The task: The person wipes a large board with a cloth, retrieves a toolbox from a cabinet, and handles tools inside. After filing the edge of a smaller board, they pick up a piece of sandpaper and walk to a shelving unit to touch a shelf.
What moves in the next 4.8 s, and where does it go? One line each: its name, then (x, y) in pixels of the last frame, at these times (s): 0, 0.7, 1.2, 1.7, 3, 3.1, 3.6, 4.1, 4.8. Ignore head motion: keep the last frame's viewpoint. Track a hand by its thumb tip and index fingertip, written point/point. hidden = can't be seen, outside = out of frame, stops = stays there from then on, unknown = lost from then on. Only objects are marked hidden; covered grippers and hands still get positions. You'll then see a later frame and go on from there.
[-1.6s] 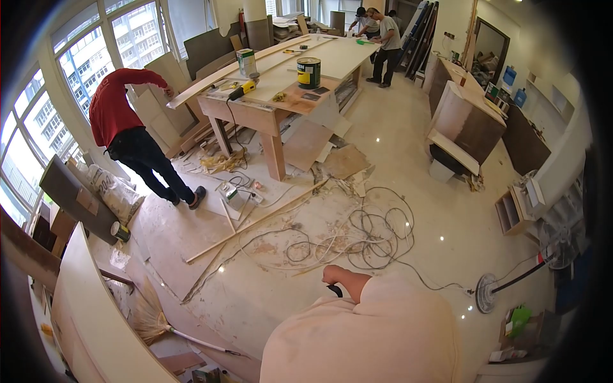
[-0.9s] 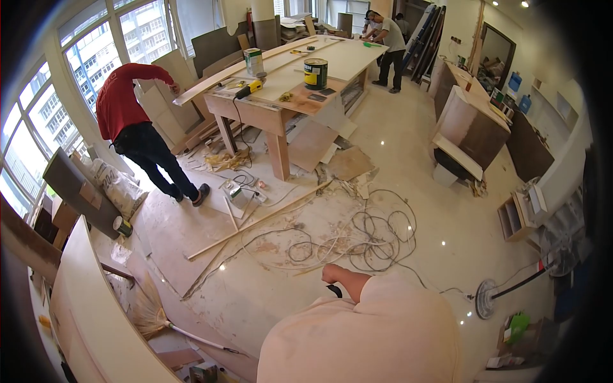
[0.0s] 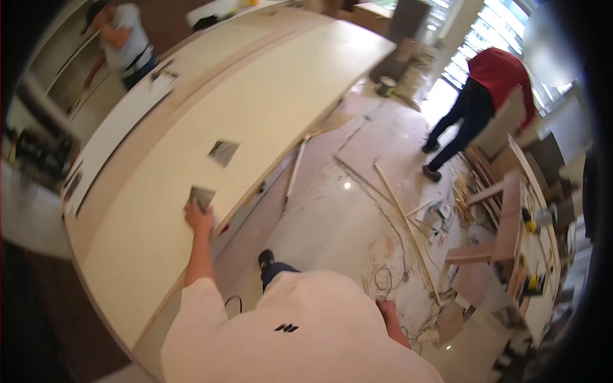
dark gray sandpaper piece: (201, 198) (197, 196) (186, 202) (147, 236) stops
left hand: (209, 207)/(193, 199) (201, 211)/(182, 204) (190, 216)/(172, 212) (171, 238)/(153, 237) (193, 257)/(175, 248) (193, 257)/(176, 249) (196, 257)/(187, 254) (193, 279)/(187, 280) (316, 327)/(323, 328)
right hand: (376, 299)/(375, 305) (312, 234)/(316, 238) (280, 193)/(285, 193) (237, 188)/(243, 168) (260, 162)/(271, 155) (262, 159)/(275, 154) (281, 155)/(280, 156) (221, 162)/(224, 163) (202, 247)/(191, 243)

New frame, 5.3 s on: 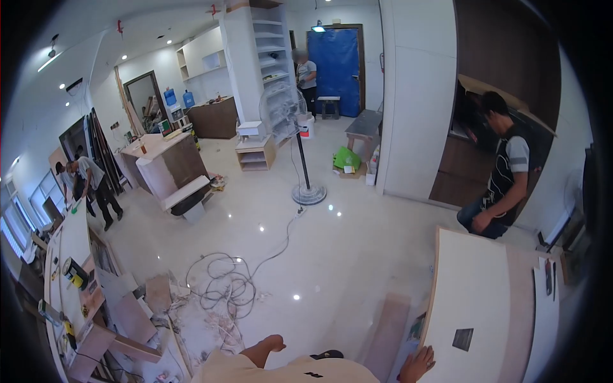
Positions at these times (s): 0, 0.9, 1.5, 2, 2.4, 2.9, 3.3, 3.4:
left hand: (286, 346)/(278, 346) (284, 354)/(281, 345) (279, 361)/(278, 354) (270, 357)/(278, 353) (277, 359)/(279, 354) stops

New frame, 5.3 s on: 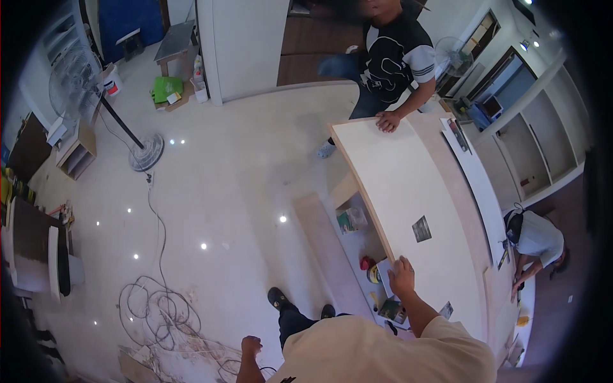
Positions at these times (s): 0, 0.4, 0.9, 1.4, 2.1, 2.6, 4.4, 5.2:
left hand: (260, 343)/(258, 341) (246, 321)/(247, 324) (230, 314)/(227, 311) (240, 287)/(237, 295) (227, 294)/(224, 300) (201, 277)/(204, 285) (148, 107)/(147, 109) (129, 87)/(130, 90)
right hand: (390, 272)/(398, 261) (389, 272)/(397, 261) (375, 224)/(374, 224) (342, 199)/(341, 198) (332, 222)/(332, 222) (324, 235)/(328, 236) (205, 68)/(207, 69) (170, 58)/(172, 59)

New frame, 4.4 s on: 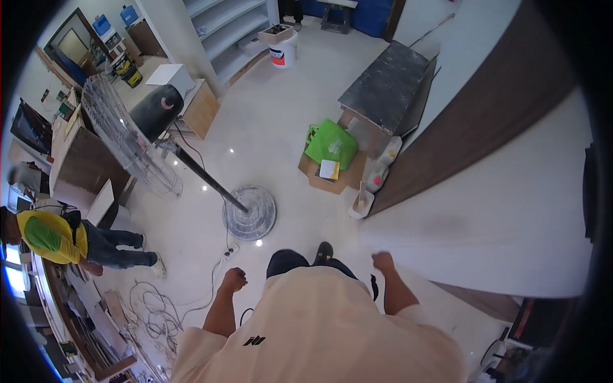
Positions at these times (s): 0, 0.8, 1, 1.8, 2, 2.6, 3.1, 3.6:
left hand: (246, 280)/(243, 277) (243, 194)/(243, 198) (242, 172)/(241, 176) (238, 109)/(237, 113) (229, 115)/(226, 117) (222, 91)/(222, 94) (222, 80)/(223, 84) (219, 76)/(218, 79)
right hand: (372, 258)/(374, 260) (351, 160)/(355, 162) (321, 124)/(326, 124) (310, 60)/(313, 63) (299, 55)/(303, 57) (285, 43)/(288, 45) (279, 42)/(283, 44) (293, 46)/(295, 48)

